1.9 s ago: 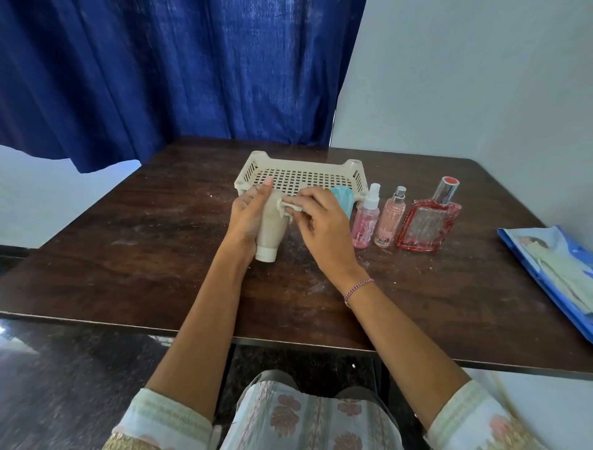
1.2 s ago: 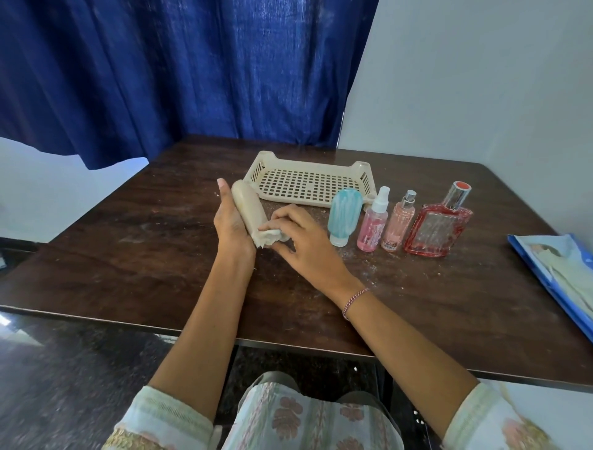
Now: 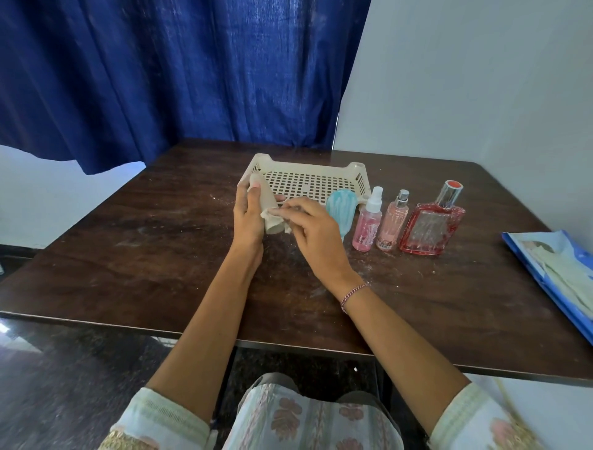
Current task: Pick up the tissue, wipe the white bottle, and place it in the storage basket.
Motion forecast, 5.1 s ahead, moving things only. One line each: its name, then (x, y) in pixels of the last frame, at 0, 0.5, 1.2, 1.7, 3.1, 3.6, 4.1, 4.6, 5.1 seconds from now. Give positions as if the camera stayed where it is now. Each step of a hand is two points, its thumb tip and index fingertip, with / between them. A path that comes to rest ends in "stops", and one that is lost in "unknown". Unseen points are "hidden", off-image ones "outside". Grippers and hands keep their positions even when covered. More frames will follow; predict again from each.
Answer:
white squeeze bottle: (267, 201) (258, 206) (260, 203) (263, 204) (280, 191) (269, 193) (275, 196) (273, 181) (265, 159)
crumpled white tissue: (272, 218) (282, 217) (274, 212) (282, 214) (284, 226) (277, 245) (283, 242) stops
left hand: (257, 185)/(260, 176) (242, 196)/(260, 195) (244, 194)/(254, 198) (246, 194)/(264, 193) (269, 180)/(283, 161) (254, 177)/(267, 159) (260, 179)/(279, 165) (258, 168)/(275, 157) (251, 147)/(258, 140)
right hand: (289, 219)/(275, 203) (283, 218)/(281, 202) (284, 221)/(276, 208) (285, 212)/(286, 198) (287, 231)/(280, 221) (276, 229)/(276, 228) (281, 220)/(285, 207) (272, 200)/(280, 193) (263, 173)/(273, 169)

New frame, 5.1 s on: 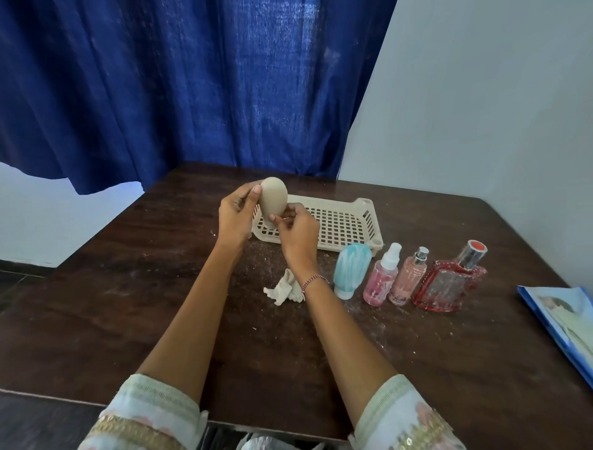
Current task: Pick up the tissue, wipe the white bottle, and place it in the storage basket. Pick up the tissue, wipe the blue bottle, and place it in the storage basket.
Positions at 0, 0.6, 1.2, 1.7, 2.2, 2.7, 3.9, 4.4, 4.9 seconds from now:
white squeeze bottle: (272, 200) (264, 207) stops
crumpled white tissue: (285, 289) (285, 289) (285, 289) (285, 289) (285, 289) (285, 289) (271, 296) (332, 220) (318, 231)
blue squeeze bottle: (351, 270) (351, 270) (351, 270) (351, 270) (351, 270) (343, 270) (311, 253) (310, 257) (310, 258)
left hand: (258, 187)/(265, 180) (249, 194)/(255, 192) (247, 199)/(253, 190) (258, 196)/(267, 188) (333, 233)/(338, 223) (341, 247)/(340, 236) (301, 238)/(310, 225) (301, 242)/(311, 226) (308, 246)/(312, 221)
right hand: (270, 214)/(280, 209) (262, 219)/(273, 214) (269, 223)/(280, 210) (282, 206)/(287, 190) (353, 221)/(345, 220) (350, 242)/(348, 230) (271, 299)/(282, 287) (339, 225)/(345, 208) (330, 228)/(322, 226)

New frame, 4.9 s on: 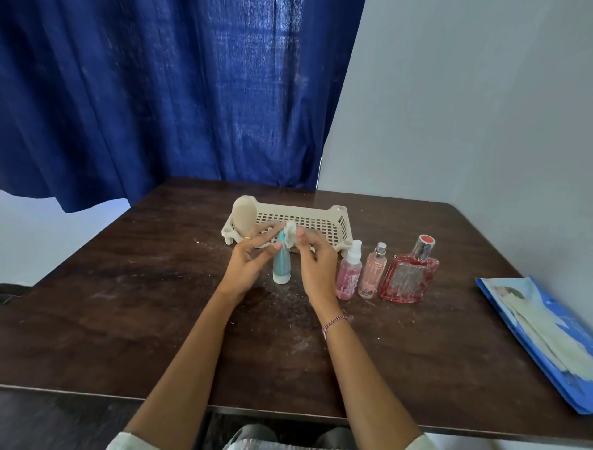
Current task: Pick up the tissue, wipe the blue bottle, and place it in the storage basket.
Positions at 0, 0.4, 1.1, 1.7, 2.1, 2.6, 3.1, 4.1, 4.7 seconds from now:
crumpled white tissue: (291, 234) (292, 230) (284, 232) (283, 241) (281, 249) (282, 259) (283, 268) (274, 273) (276, 266)
blue squeeze bottle: (282, 257) (284, 259) (282, 260) (279, 263) (277, 261) (277, 258) (276, 257) (271, 255) (268, 253)
left hand: (280, 246)/(283, 224) (282, 252)/(284, 231) (283, 250)/(286, 229) (275, 239)/(285, 230) (276, 237)/(281, 226) (283, 239)/(279, 224) (284, 241)/(278, 222) (270, 235)/(278, 221) (262, 230)/(275, 218)
right hand: (298, 229)/(292, 228) (299, 234)/(297, 221) (294, 239)/(286, 227) (283, 252)/(284, 244) (285, 258)/(284, 245) (280, 264)/(283, 254) (284, 272)/(283, 262) (273, 276)/(277, 267) (277, 269)/(275, 258)

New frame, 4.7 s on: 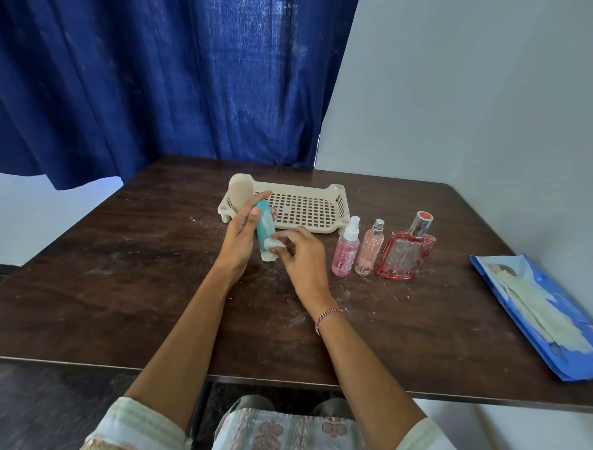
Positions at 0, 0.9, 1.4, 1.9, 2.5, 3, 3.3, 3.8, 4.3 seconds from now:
crumpled white tissue: (273, 244) (271, 243) (275, 237) (280, 235) (269, 239) (272, 235) (274, 231) stops
left hand: (259, 206)/(273, 194) (258, 206)/(273, 193) (261, 209)/(277, 196) (261, 208)/(278, 197) (263, 210)/(279, 199) (263, 211)/(282, 204) (266, 213)/(283, 206) (267, 215)/(285, 209) (271, 217)/(289, 211)
right hand: (274, 246)/(273, 234) (267, 242)/(270, 236) (272, 238)/(277, 235) (278, 238)/(283, 235) (267, 243)/(271, 238) (270, 237)/(274, 232) (274, 235)/(278, 229) (275, 234)/(279, 227) (277, 231)/(281, 225)

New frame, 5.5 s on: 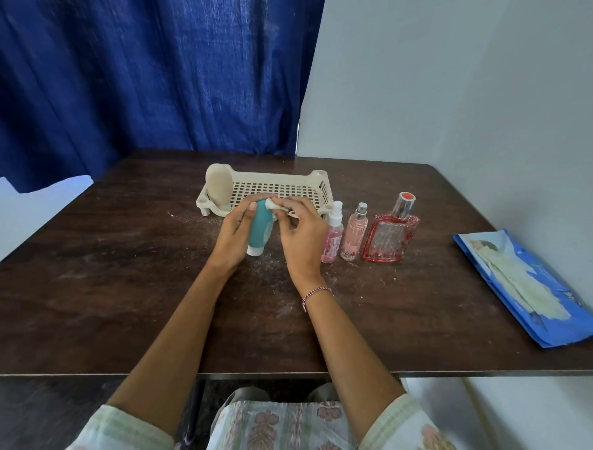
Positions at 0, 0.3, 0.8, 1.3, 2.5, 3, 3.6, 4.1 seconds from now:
crumpled white tissue: (273, 205) (273, 207) (270, 215) (269, 224) (261, 232) (257, 237) (263, 219) (259, 218)
blue squeeze bottle: (260, 226) (259, 226) (253, 225) stops
left hand: (257, 204)/(276, 198) (256, 204)/(271, 198) (249, 198)/(266, 198) (246, 197)/(263, 199) (244, 199)/(252, 194) (244, 198)/(251, 192) (250, 203)/(259, 197) (245, 202)/(261, 202)
right hand: (279, 208)/(278, 198) (278, 210)/(278, 200) (271, 218)/(275, 210) (266, 226)/(272, 221) (259, 231)/(265, 231) (255, 237)/(261, 236) (261, 221)/(270, 220) (261, 221)/(266, 218)

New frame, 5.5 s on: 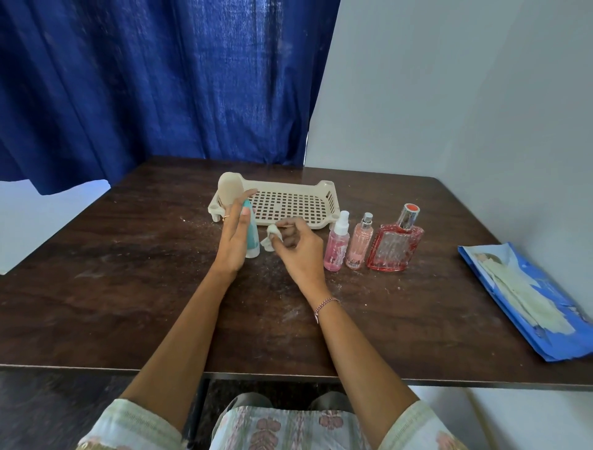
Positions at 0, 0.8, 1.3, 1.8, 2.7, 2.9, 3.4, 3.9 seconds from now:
crumpled white tissue: (271, 237) (252, 241) (248, 245) (247, 254) (251, 236) (263, 222) (256, 221) (257, 214)
left hand: (249, 204)/(260, 191) (238, 203)/(257, 190) (238, 203)/(256, 192) (238, 203)/(254, 190) (248, 206)/(267, 193) (253, 208)/(274, 198) (249, 207)/(272, 198) (251, 210)/(269, 213)
right hand: (270, 237)/(275, 226) (252, 243)/(257, 237) (251, 247)/(253, 244) (248, 255)/(249, 250) (256, 239)/(259, 234) (268, 225)/(271, 222) (264, 222)/(262, 218) (264, 214)/(261, 205)

